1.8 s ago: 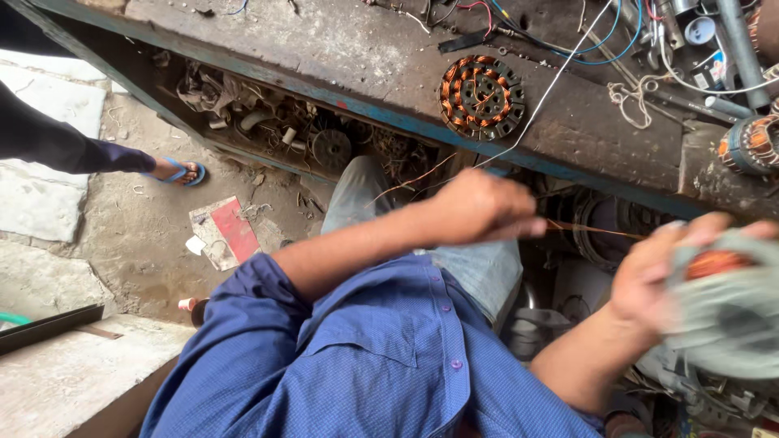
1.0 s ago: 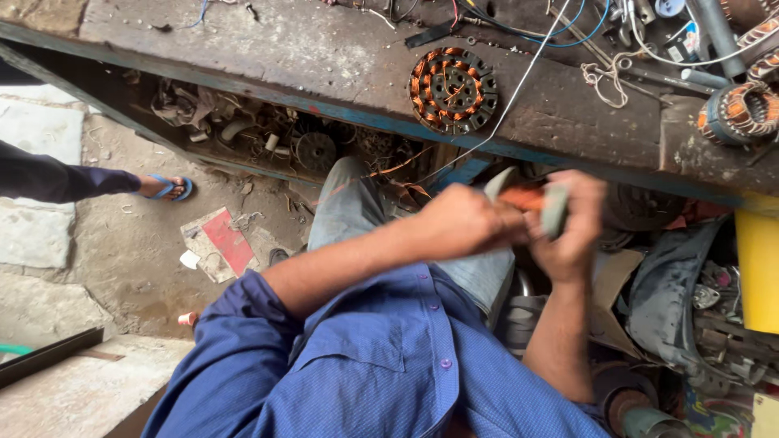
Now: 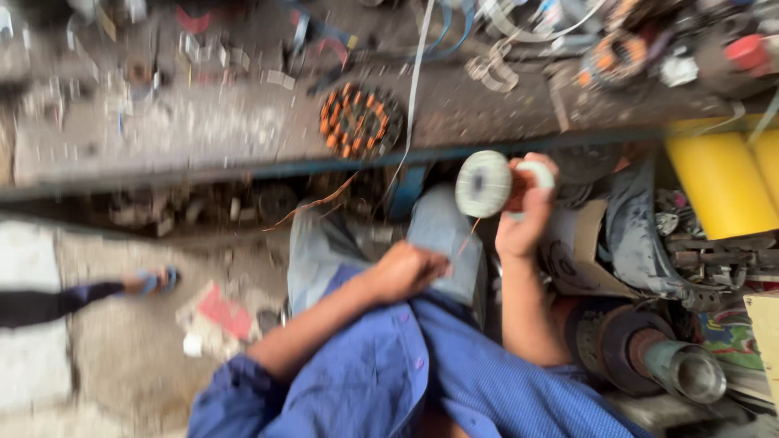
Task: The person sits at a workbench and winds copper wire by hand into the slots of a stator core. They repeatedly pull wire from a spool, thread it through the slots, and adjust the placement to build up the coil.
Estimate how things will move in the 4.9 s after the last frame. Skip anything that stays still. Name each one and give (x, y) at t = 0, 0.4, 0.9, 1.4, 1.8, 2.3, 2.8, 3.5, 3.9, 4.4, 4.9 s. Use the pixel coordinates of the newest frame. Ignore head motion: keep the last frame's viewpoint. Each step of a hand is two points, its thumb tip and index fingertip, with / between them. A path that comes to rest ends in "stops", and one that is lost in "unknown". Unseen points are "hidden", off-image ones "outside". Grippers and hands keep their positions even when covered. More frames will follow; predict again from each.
grey spool of copper wire: (503, 184) (473, 267) (475, 272) (483, 256) (438, 272) (438, 249) (492, 217) (502, 224) (470, 251) (466, 245) (455, 248)
loose strand of copper wire: (460, 249) (452, 247) (442, 243) (430, 249) (420, 253) (422, 225) (424, 198) (422, 202) (404, 219) (392, 208) (402, 233)
left hand: (451, 274)/(443, 272) (429, 239)/(412, 243) (439, 244)/(427, 244) (435, 249)/(423, 252) (427, 250)/(417, 249) (428, 248)/(414, 243) (406, 208)/(412, 187) (398, 204)/(401, 196) (390, 230)/(394, 216) (376, 219)/(380, 204) (398, 238)/(394, 232)
right hand: (533, 193)/(521, 164) (513, 249)/(460, 231) (517, 251)/(464, 227) (521, 232)/(472, 214) (459, 256)/(434, 232) (447, 250)/(439, 215) (523, 194)/(475, 184) (524, 197)/(475, 194) (486, 216)/(434, 227) (486, 215)/(435, 213) (470, 216)/(423, 222)

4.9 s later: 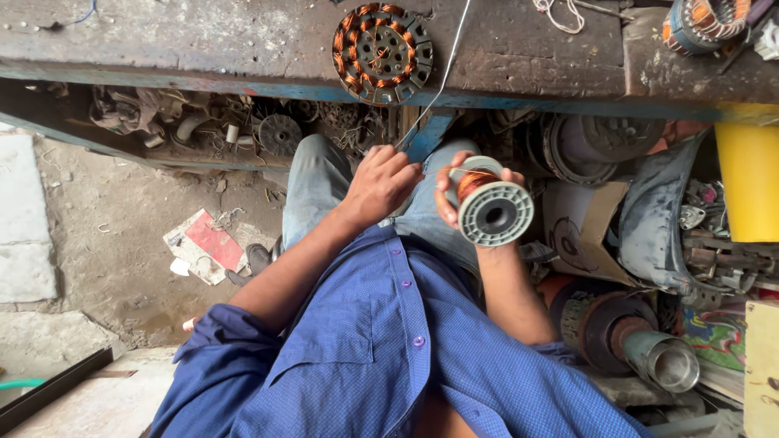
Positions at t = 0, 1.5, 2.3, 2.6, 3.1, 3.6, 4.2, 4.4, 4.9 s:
grey spool of copper wire: (487, 201) (523, 205) (544, 200) (555, 200) (586, 193) (575, 176) (569, 175) (555, 186) (595, 182)
loose strand of copper wire: (428, 173) (449, 184) (455, 183) (465, 168) (508, 157) (485, 159) (525, 143) (514, 152) (489, 172)
left hand: (420, 177)/(418, 170) (439, 186)/(425, 173) (445, 186)/(423, 190) (459, 168)/(431, 176) (511, 161)/(472, 164) (483, 166)/(461, 169) (531, 159)/(513, 155) (535, 202)/(511, 190) (474, 178)/(449, 178)
right hand: (513, 167)/(456, 165) (557, 176)/(496, 161) (565, 172)/(518, 157) (578, 174)/(533, 155) (604, 176)/(557, 145) (594, 159)/(552, 123) (587, 167)/(545, 140) (573, 174)/(539, 145) (611, 173)/(563, 141)

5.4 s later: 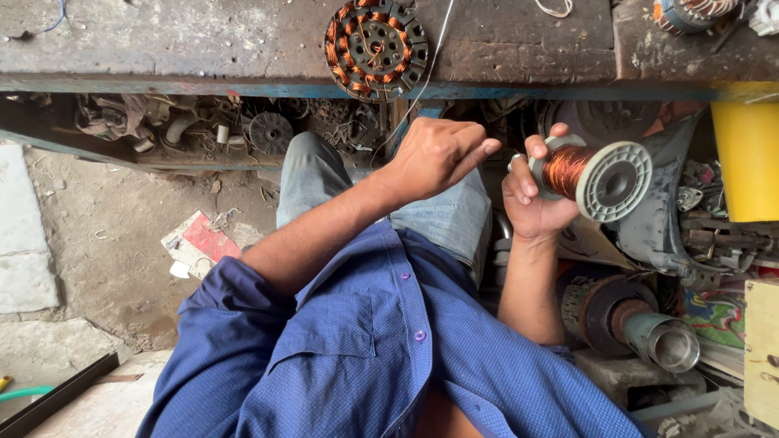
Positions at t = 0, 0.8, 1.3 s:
grey spool of copper wire: (588, 175) (529, 191) (538, 149)
loose strand of copper wire: (502, 148) (400, 165) (411, 170)
left hand: (496, 148)/(461, 152) (386, 164)/(365, 170) (392, 182)/(375, 182)
right hand: (603, 163)/(558, 133) (555, 161)/(503, 152) (574, 142)/(525, 119)

